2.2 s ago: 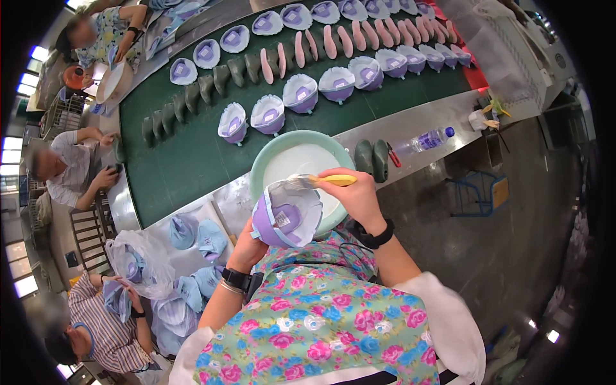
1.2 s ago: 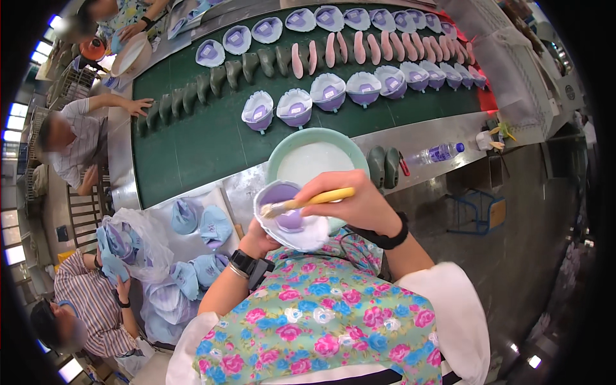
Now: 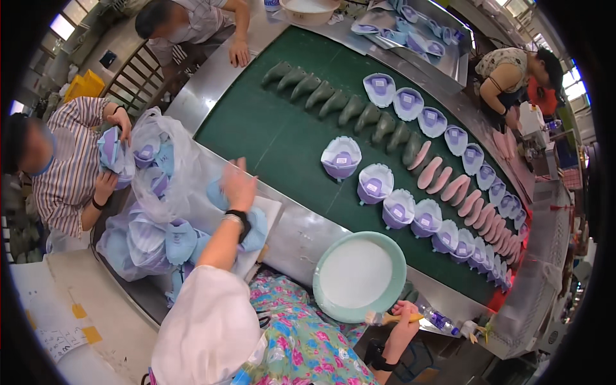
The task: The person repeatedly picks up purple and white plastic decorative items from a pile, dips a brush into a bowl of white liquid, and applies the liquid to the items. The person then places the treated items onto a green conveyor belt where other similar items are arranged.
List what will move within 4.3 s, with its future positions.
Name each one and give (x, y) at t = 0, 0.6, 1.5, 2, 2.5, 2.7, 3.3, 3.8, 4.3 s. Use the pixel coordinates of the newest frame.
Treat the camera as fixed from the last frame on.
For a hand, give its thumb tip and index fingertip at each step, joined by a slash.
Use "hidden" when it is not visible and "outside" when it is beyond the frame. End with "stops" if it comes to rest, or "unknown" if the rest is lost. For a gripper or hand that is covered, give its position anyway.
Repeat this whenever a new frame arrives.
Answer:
yellow-handled brush: (393, 318) (368, 299) (388, 314) (358, 285) (378, 305) (371, 313) (369, 316) (351, 295) (370, 314)
purple and blue shoe upper: (219, 193) (287, 194) (296, 320) (297, 288) (326, 284) (328, 275) (317, 266) (311, 297) (287, 171)
left hand: (257, 181)/(244, 166) (276, 213)/(274, 199) (287, 318)/(307, 299) (281, 284)/(293, 273) (309, 277)/(322, 266) (307, 270)/(322, 256) (296, 258)/(307, 249) (302, 283)/(300, 294) (278, 180)/(276, 168)
right hand: (407, 304)/(399, 309) (350, 290)/(364, 275) (383, 306)/(387, 306) (354, 285)/(359, 282) (373, 307)/(378, 302) (371, 309)/(369, 310) (366, 312)/(368, 313) (342, 298)/(346, 295) (376, 309)/(374, 315)

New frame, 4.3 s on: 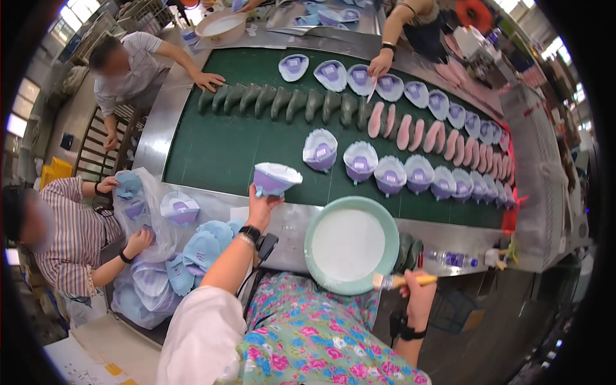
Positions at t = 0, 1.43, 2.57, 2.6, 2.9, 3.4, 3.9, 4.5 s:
yellow-handled brush: (404, 280) (353, 275) (298, 299) (306, 297) (368, 273) (346, 257) (349, 265) (331, 287)
purple and blue shoe upper: (275, 179) (285, 143) stops
purple and blue shoe upper: (179, 206) (172, 212) (282, 274) (282, 279) (274, 308) (273, 284) (295, 272) (281, 254)
left hand: (271, 190)/(265, 180) (188, 221)/(185, 214) (272, 275)/(266, 234) (269, 275)/(265, 236) (257, 304)/(263, 281) (254, 277)/(259, 258) (267, 262)/(277, 247) (254, 252)/(261, 237)
right hand: (408, 273)/(408, 279) (338, 270)/(340, 268) (297, 300)/(294, 284) (304, 296)/(303, 283) (364, 265)/(364, 265) (342, 258)/(346, 254) (343, 267)/(346, 262) (328, 281)/(331, 287)

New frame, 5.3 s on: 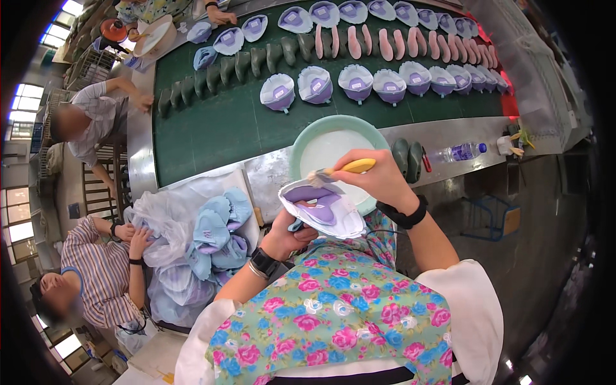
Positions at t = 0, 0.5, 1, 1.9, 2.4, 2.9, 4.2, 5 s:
yellow-handled brush: (343, 170) (385, 167) (381, 175) (353, 170) (283, 188) (237, 232) (330, 189) (288, 188)
purple and blue shoe upper: (321, 206) (258, 159) (237, 107) stops
purple and blue shoe upper: hidden hidden hidden hidden (198, 188) (205, 204) (247, 272) (264, 221)
left hand: (306, 201)/(310, 211) (247, 166)/(250, 158) (254, 146)/(245, 143) (187, 211)/(182, 217) (184, 188)/(191, 177) (224, 205)/(241, 193) (245, 279)/(252, 257) (244, 219)/(254, 204)
right hand: (336, 177)/(339, 172) (385, 154)/(389, 166) (383, 160)/(386, 171) (343, 168)/(343, 179) (268, 195)/(266, 178) (236, 229)/(211, 213) (324, 191)/(328, 188) (289, 196)/(287, 184)

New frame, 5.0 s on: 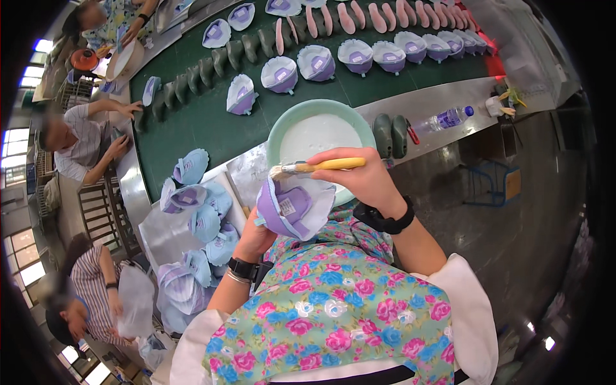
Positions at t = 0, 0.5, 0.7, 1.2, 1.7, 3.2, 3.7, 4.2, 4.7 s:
yellow-handled brush: (320, 166) (333, 184) (325, 200) (291, 181) (337, 168) (258, 198) (274, 193) hidden hidden
purple and blue shoe upper: (294, 205) (276, 177) (272, 175) (272, 206) (283, 192) (234, 113) stops
purple and blue shoe upper: (191, 166) (191, 166) (191, 166) (191, 166) (191, 166) (243, 160) (244, 177) (252, 205) (246, 243)
left hand: (271, 207)/(278, 190) (258, 196)/(257, 176) (253, 198)/(251, 176) (252, 198)/(266, 193) (253, 189)/(263, 184) (240, 181)/(260, 170) (244, 206)/(211, 178) (228, 227)/(229, 196) (240, 254)/(246, 235)
right hand: (322, 173)/(317, 162) (321, 183)/(334, 186) (314, 197)/(326, 196) (291, 189)/(288, 180) (334, 163)/(342, 170) (256, 198)/(241, 191) (266, 203)/(252, 200) (268, 164)/(262, 154) (250, 187)/(246, 179)

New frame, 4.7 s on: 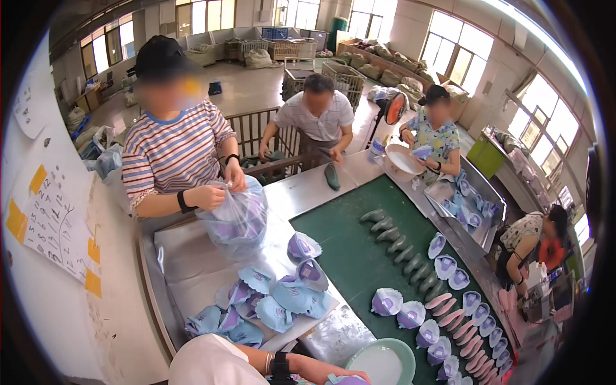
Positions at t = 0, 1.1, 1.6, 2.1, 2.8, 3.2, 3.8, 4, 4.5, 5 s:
yellow-handled brush: hidden outside outside outside outside outside (388, 379) outside (387, 381) (396, 357)
purple and blue shoe upper: (346, 380) outside (343, 375) (364, 372) (373, 362) (364, 355) (346, 375) (356, 349) (381, 282) (381, 282)
purple and blue shoe upper: (311, 274) (311, 274) (311, 274) (311, 274) (311, 274) (311, 274) (311, 274) (311, 274) (311, 274) (284, 246)
left hand: (347, 384)/(363, 382) outside (338, 371)/(338, 367) (357, 365)/(365, 359) (360, 361)/(373, 346) (353, 348)/(361, 343) (343, 362)/(341, 367) (348, 336)/(351, 338) (360, 299)/(357, 290) (279, 256)/(285, 252)
right hand: (380, 363)/(386, 359) outside outside/(383, 384) outside outside outside (386, 376)/(386, 378) (397, 384)/outside (394, 378)/(389, 382) (399, 347)/(391, 350)

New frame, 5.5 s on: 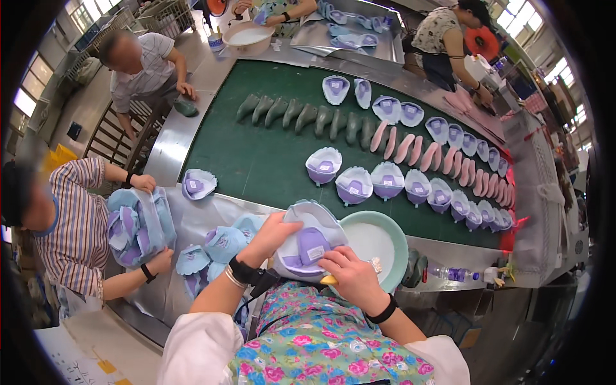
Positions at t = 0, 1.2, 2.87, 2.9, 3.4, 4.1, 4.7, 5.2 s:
yellow-handled brush: (346, 274) (367, 267) (375, 273) (378, 272) (351, 260) (357, 264) (333, 237) (333, 263)
purple and blue shoe upper: (308, 241) (302, 301) (326, 260) (324, 260) (316, 284) (287, 171) stops
purple and blue shoe upper: (198, 183) (198, 183) (198, 183) (198, 183) (198, 183) (198, 183) (219, 179) (322, 221)
left hand: (298, 223)/(303, 218) (279, 299)/(287, 282) (301, 246)/(306, 241) (299, 247)/(305, 244) (300, 264)/(302, 273) (278, 191)/(279, 182) (216, 189)/(206, 184) (293, 257)/(295, 230)
right hand: (331, 278)/(323, 264) (362, 267)/(366, 264) (371, 269)/(375, 270) (372, 269)/(375, 269) (345, 264)/(349, 261) (361, 258)/(360, 263) (321, 233)/(323, 230) (304, 262)/(312, 245)

